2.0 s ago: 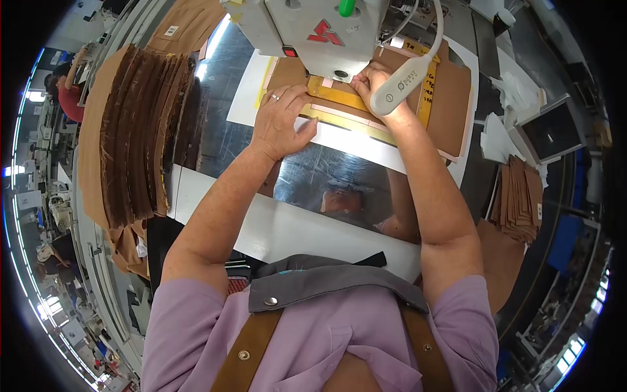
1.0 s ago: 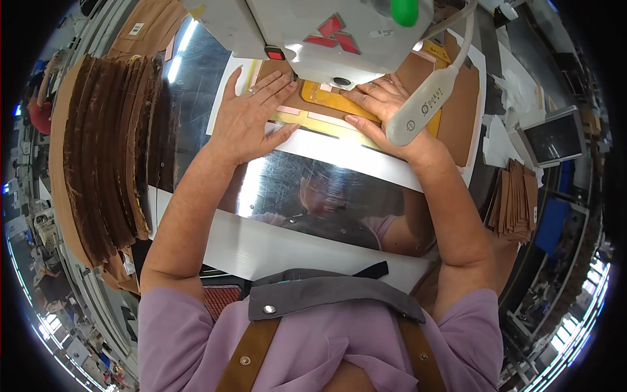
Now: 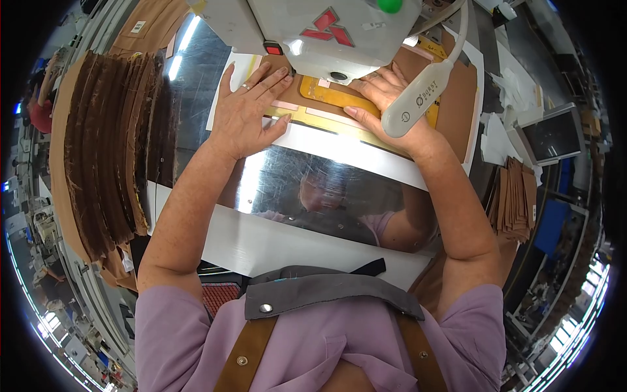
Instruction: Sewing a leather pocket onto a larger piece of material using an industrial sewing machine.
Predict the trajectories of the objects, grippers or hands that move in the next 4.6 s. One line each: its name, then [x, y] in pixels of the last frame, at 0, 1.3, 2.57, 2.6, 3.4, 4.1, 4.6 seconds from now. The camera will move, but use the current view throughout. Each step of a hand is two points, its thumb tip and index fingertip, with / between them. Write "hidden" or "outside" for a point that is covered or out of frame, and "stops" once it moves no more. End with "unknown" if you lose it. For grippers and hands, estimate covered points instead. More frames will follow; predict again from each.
brown panel with sewn pocket and label: [367, 82] [368, 82] [371, 82] [370, 82] [368, 85] [379, 85] [407, 102]
left hand: [281, 114]/[288, 78] [267, 61]/[224, 12] [281, 56]/[247, 13] [282, 57]/[248, 14] [280, 73]/[239, 36] [295, 113]/[282, 87] [289, 114]/[278, 87]
right hand: [345, 113]/[346, 85] [342, 115]/[347, 81] [343, 107]/[348, 77] [343, 107]/[348, 77] [342, 117]/[345, 86] [387, 116]/[397, 93] [431, 165]/[428, 138]

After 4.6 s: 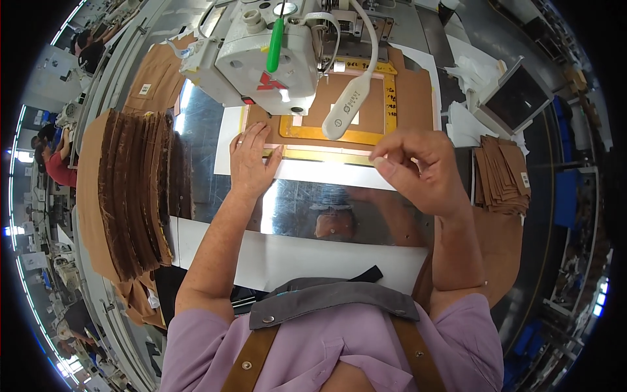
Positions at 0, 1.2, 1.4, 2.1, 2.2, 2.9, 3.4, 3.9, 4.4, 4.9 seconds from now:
brown panel with sewn pocket and label: [338, 110] [338, 110] [338, 110] [357, 111] [355, 110] [356, 136] [369, 198] [359, 173] stops
left hand: [279, 148]/[267, 128] [281, 145]/[271, 126] [278, 144]/[268, 125] [274, 139]/[263, 121] [274, 140]/[268, 125] [261, 159]/[256, 159] [271, 220]/[254, 204] [289, 163]/[280, 160] [282, 165]/[274, 166] [286, 168]/[279, 169]
right hand: [376, 154]/[371, 135] [323, 80]/[338, 54] [410, 112]/[420, 113] [423, 145]/[431, 137] [423, 143]/[429, 140] [429, 172]/[435, 175] [436, 223]/[445, 229] [511, 216]/[512, 216] [529, 199]/[529, 197] [469, 190]/[467, 185]

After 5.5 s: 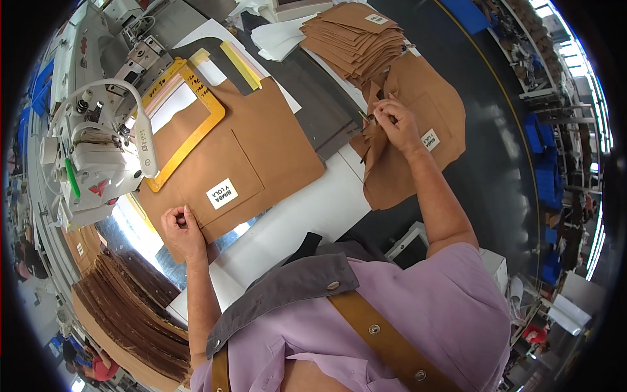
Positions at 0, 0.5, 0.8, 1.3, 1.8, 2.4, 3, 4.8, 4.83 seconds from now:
brown panel with sewn pocket and label: [227, 165] [226, 160] [225, 161] [223, 163] [222, 163] [220, 166] [257, 195] [222, 217] [220, 220]
metal thread snips with cord: [368, 118] [375, 102] [377, 113] [205, 209] [205, 199] [208, 209] [257, 117] [310, 85] [310, 85]
stack of brown panels with pockets: [411, 132] [410, 131] [419, 122] stops
left hand: [186, 206]/[183, 211] [183, 205]/[182, 209] [191, 201]/[188, 204] [192, 200]/[190, 203] [192, 198]/[190, 200] [189, 198]/[184, 197] [237, 250]/[237, 250] [166, 256]/[152, 257] [166, 260]/[151, 260]
right hand: [375, 115]/[379, 118] [383, 125]/[376, 119] [383, 118]/[377, 108] [229, 206]/[227, 193] [211, 196]/[215, 191] [205, 213]/[208, 201] [242, 130]/[245, 115] [300, 168]/[302, 140] [297, 174]/[300, 143]

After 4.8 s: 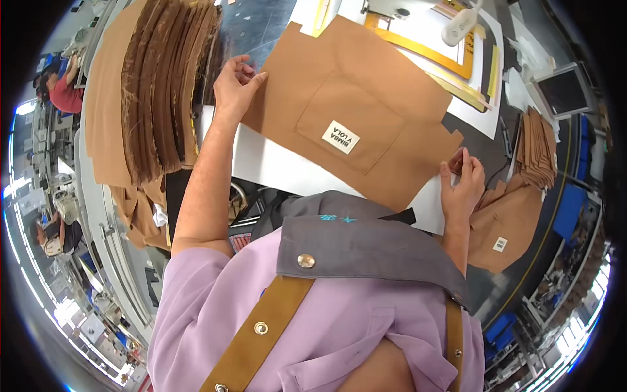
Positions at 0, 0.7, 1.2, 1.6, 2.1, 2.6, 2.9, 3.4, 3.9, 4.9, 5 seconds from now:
brown panel with sewn pocket and label: [349, 111] [348, 112] [441, 171] [504, 234] [491, 218] [493, 220] [480, 273] [488, 293] [479, 249] stops
stack of brown panels with pockets: [503, 225] [503, 225] [503, 225] [503, 225] [482, 234] [480, 233] [470, 269] [482, 294] [480, 258] stops
left hand: [267, 76]/[250, 61] [283, 101]/[257, 72] [373, 149]/[379, 118] [454, 232]/[464, 225] [459, 197]/[480, 193] [436, 196]/[467, 195] [435, 210]/[464, 209] [433, 222]/[455, 221] [431, 223]/[454, 225] [386, 124]/[395, 90] [395, 118]/[407, 87]
right hand: [443, 163]/[464, 151] [418, 159]/[436, 153] [519, 209]/[522, 206] [540, 248]/[544, 249] [493, 257]/[488, 239] [488, 247]/[492, 243] [476, 299]/[480, 296] [495, 295]/[499, 294] [464, 255]/[464, 262] [511, 250]/[514, 248] [523, 239]/[529, 238]

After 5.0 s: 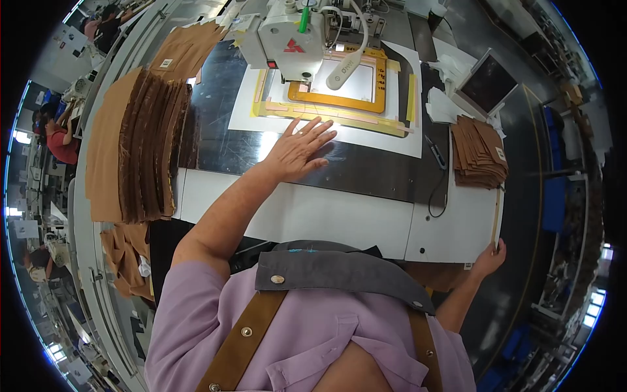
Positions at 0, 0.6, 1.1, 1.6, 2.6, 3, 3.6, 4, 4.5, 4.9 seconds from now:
plain brown panel: [106, 152] [106, 152] [106, 152] [106, 152] [112, 109] [108, 115] [223, 146] [288, 175] [307, 179] [307, 179]
left hand: [326, 163]/[333, 134] [282, 116]/[279, 98] [269, 83]/[269, 81] [278, 88]/[280, 76] [109, 140]/[106, 137] [105, 143]/[102, 143] [242, 177]/[245, 169] [271, 193]/[270, 162] [279, 170]/[279, 148] [268, 143]/[259, 141]
right hand: [495, 244]/[501, 241] [424, 206]/[426, 194] [421, 193]/[436, 181] [436, 206]/[449, 196] [444, 161]/[447, 154] [436, 173]/[439, 166] [353, 174]/[346, 167] [334, 179]/[334, 167] [365, 182]/[378, 170] [360, 174]/[369, 179]

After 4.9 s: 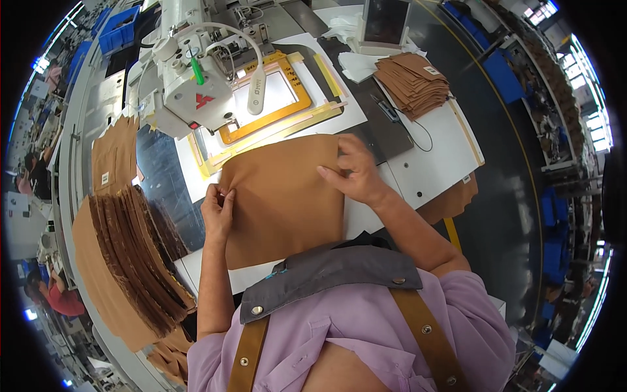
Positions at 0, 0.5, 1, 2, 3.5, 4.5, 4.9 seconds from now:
plain brown panel: [284, 201] [320, 178] [318, 172] [302, 175] [302, 175] [296, 184] [298, 179]
thin white backing strip: hidden hidden [348, 68] [277, 135] [276, 132] hidden hidden
left hand: [232, 192]/[224, 195] [251, 187]/[245, 175] [280, 205]/[267, 178] [255, 143]/[251, 142] [283, 156]/[252, 135] [248, 167]/[235, 159] [235, 161]/[232, 160]
right hand: [325, 168]/[335, 167] [363, 124]/[369, 123] [353, 63]/[351, 62] [299, 152]/[292, 135] [291, 147]/[293, 111] [324, 131]/[322, 118] [327, 122]/[334, 116]

